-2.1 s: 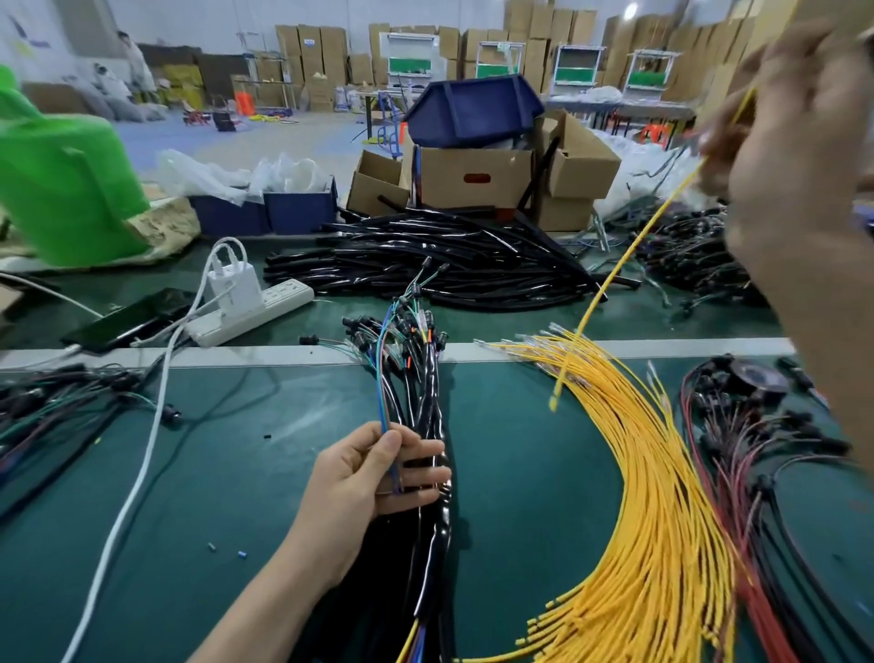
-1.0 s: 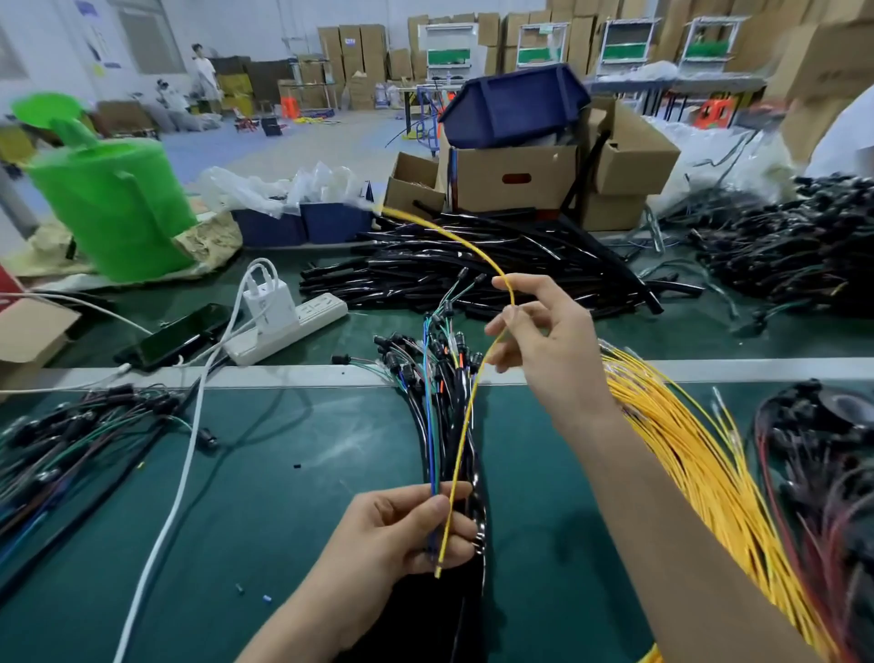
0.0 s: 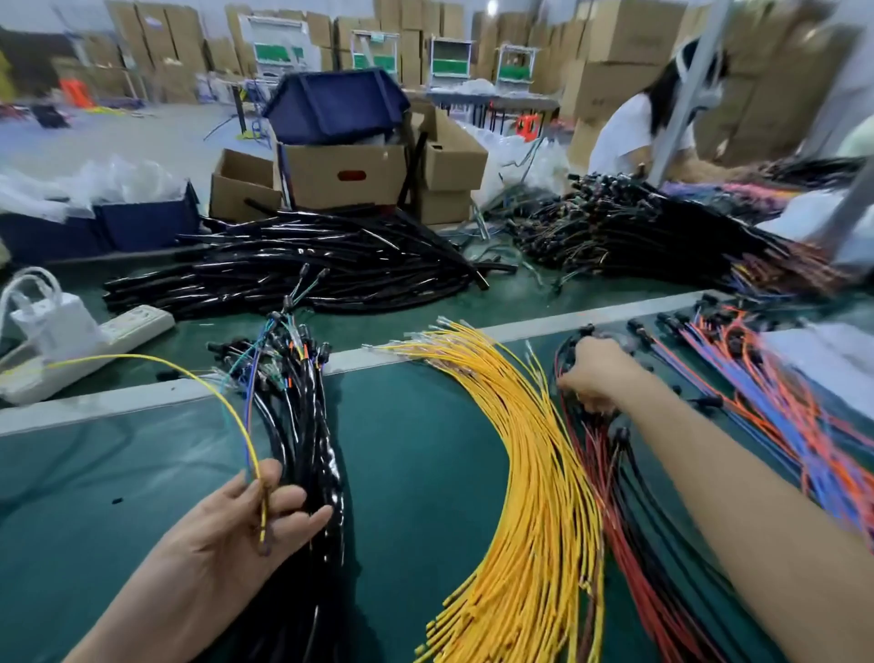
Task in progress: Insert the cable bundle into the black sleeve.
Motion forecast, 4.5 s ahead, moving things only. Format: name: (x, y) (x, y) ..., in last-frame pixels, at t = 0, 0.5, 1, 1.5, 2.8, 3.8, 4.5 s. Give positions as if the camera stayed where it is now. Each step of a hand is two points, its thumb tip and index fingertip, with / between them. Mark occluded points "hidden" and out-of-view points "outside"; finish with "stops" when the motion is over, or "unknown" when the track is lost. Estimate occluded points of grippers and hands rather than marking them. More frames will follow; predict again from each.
multicolored cable bundle: (250, 417) (252, 405) (252, 409) (256, 407) (231, 444) (229, 441) (221, 432)
yellow wire: (184, 372) (173, 367) (155, 359) (133, 369) (82, 433) (68, 438) (57, 464)
red and black wire pair: (584, 437) (590, 432) (594, 360) (421, 251) (250, 410) (230, 399) (224, 382)
left hand: (231, 521)/(318, 469) (271, 485)/(296, 483) (284, 483)/(316, 480) (299, 474)/(326, 461) (280, 470)/(304, 439) (283, 475)/(294, 447) (278, 480)/(287, 459)
right hand: (572, 376)/(583, 383) (563, 375)/(578, 381) (577, 279)/(568, 285) (328, 133)/(345, 160) (303, 554)/(311, 543) (303, 529)/(309, 518) (272, 508)/(327, 497)

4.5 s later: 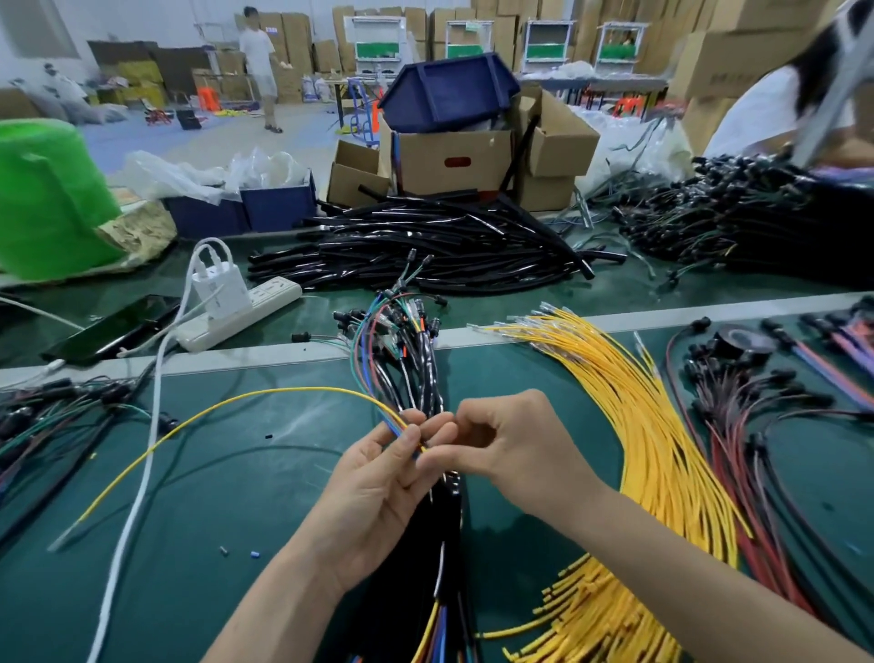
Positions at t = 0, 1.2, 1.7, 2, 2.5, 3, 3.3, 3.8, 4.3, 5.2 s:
multicolored cable bundle: (371, 385) (386, 374) (389, 379) (381, 372) (410, 423) (362, 399) (310, 378) (293, 375) (326, 379) (343, 378)
yellow wire: (253, 394) (327, 390) (298, 389) (248, 403) (233, 397) (231, 398) (194, 409) (184, 418) (216, 420) (206, 416)
red and black wire pair: (376, 342) (400, 328) (396, 336) (390, 332) (377, 330) (363, 328) (345, 320) (335, 324) (359, 322) hidden
orange and blue wire pair: hidden outside outside (754, 341) (442, 413) (495, 458) (464, 410) (494, 386) (430, 143) (348, 334)
left hand: (415, 435)/(421, 418) (428, 440)/(476, 418) (424, 438)/(446, 448) (433, 437)/(453, 446) (453, 407)/(456, 429) (408, 407)/(427, 413) (352, 403)/(370, 399) (339, 399)/(356, 393) (386, 414)/(408, 413) (397, 418)/(423, 405)
right hand: (414, 458)/(459, 456) (851, 374)/(852, 371) outside unknown

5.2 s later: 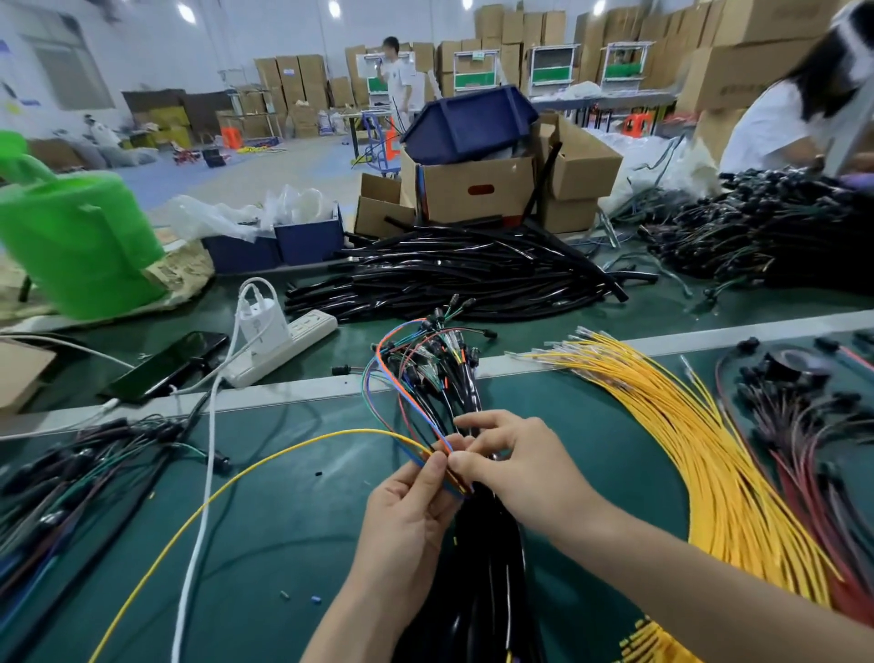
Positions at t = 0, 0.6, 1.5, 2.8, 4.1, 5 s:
multicolored cable bundle: (389, 417) (479, 340) (519, 386) (542, 409) (543, 361) (554, 357)
yellow wire: (259, 462) (348, 345) (506, 330) (538, 326) hidden hidden
orange and blue wire pair: (392, 372) (507, 315) (535, 342) (558, 352) hidden hidden
black sleeve tube: hidden hidden hidden (477, 107) (394, 471) (419, 462)
left hand: (445, 456)/(472, 443) (518, 429)/(497, 453) (482, 335)/(476, 364) (497, 162)/(485, 158) (494, 432)/(495, 404) (518, 434)/(519, 419)
right hand: (452, 457)/(447, 471) (406, 429)/(375, 391) (517, 398)/(502, 413) (529, 412)/(527, 419) (534, 392)/(523, 405) (532, 430)/(548, 426)

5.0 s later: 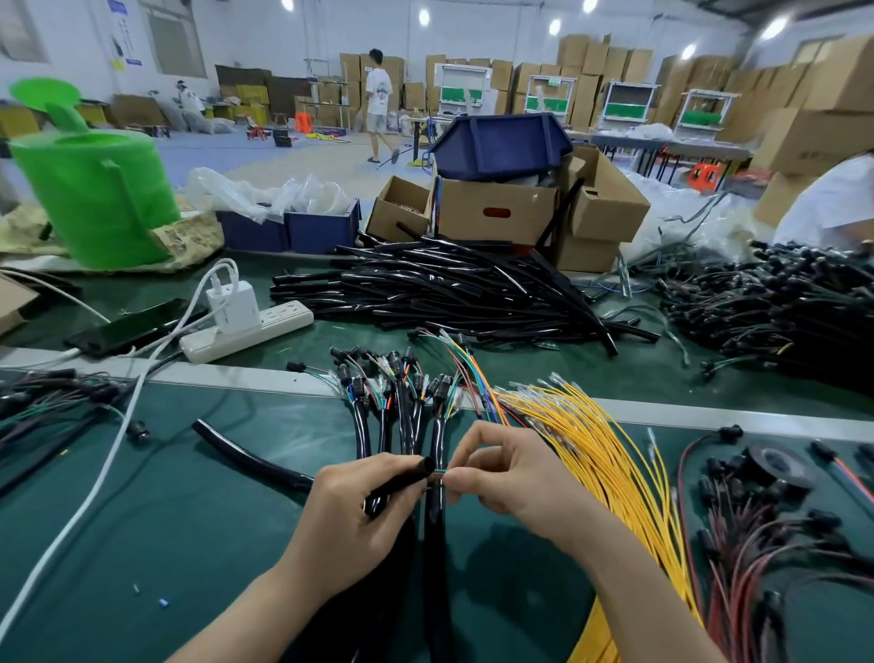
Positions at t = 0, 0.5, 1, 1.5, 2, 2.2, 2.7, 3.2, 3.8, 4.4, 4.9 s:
multicolored cable bundle: (485, 403) (485, 397) (486, 400) (490, 406) (483, 403) (485, 404) (489, 407) (494, 410) (489, 410) (491, 411) (464, 448)
black sleeve tube: (307, 484) (318, 484) (312, 482) (318, 484) (285, 481) (291, 489) (288, 499) (298, 493) (303, 500) (308, 503) (277, 484)
left hand: (422, 478)/(431, 461) (428, 478)/(440, 433) (421, 471)/(435, 445) (431, 481)/(448, 461) (428, 464)/(444, 445) (425, 462)/(448, 439) (435, 476)/(450, 438) (447, 492)/(460, 452) (441, 488)/(454, 477) (451, 493)/(453, 487) (432, 446)/(429, 447)
right hand: (442, 476)/(458, 476) (442, 471)/(464, 471) (439, 475)/(447, 472) (444, 484)/(456, 485) (453, 464)/(446, 457) (452, 464)/(440, 458) (453, 471)/(445, 466) (456, 480)/(453, 482) (445, 491)/(453, 492) (461, 470)/(451, 468) (474, 413)/(473, 430)

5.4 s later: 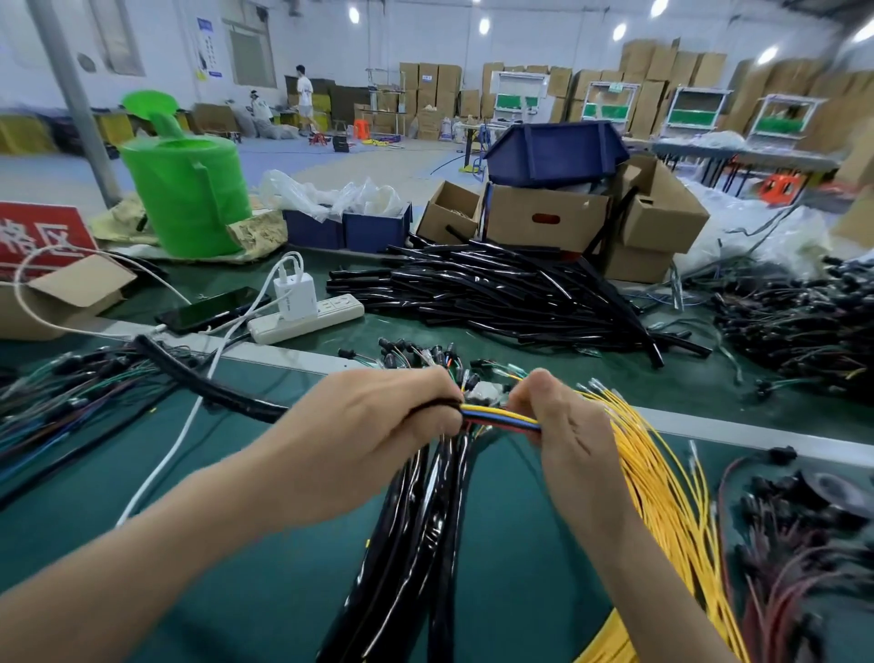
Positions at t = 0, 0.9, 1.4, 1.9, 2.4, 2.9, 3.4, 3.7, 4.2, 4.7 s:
multicolored cable bundle: (498, 417) (475, 441) (407, 398) (457, 465) (491, 398) (517, 389) (538, 387) (562, 389) (585, 399) (552, 378)
black sleeve tube: (280, 414) (251, 454) (187, 525) (234, 552) (232, 492) (275, 502) (327, 490) (341, 476) (354, 484) (361, 473)
left hand: (460, 410)/(454, 421) (469, 448)/(426, 444) (373, 417)/(349, 442) (411, 492)/(393, 517) (423, 466)/(376, 483) (447, 430)/(438, 455) (463, 412)/(514, 444) (492, 420)/(497, 475) (477, 434)/(424, 480) (494, 412)/(467, 482)
right hand: (528, 369)/(510, 423) (488, 388)/(447, 414) (502, 365)/(438, 440) (511, 366)/(452, 398) (499, 360)/(494, 370) (537, 366)/(527, 369) (518, 389)/(502, 389) (523, 407)/(510, 402) (638, 320)/(566, 364) (493, 345)/(441, 354)

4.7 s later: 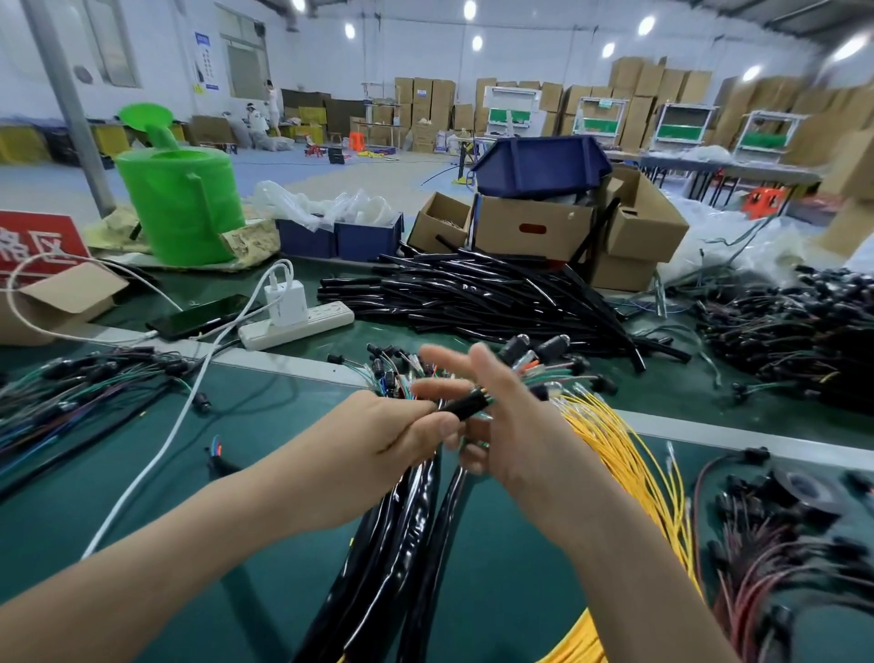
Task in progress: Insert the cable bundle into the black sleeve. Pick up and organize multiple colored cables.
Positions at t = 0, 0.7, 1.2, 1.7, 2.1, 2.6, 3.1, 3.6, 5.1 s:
multicolored cable bundle: (516, 369) (546, 390) (662, 333) (542, 347) (474, 355) (411, 363) stops
black sleeve tube: (341, 465) (347, 498) (449, 455) (437, 465) (428, 474) (415, 484) stops
left hand: (466, 405)/(442, 472) (502, 442)/(451, 481) (450, 464)/(455, 466) unknown
right hand: (463, 340)/(419, 352) (536, 346)/(538, 368) (633, 324)/(614, 340) unknown

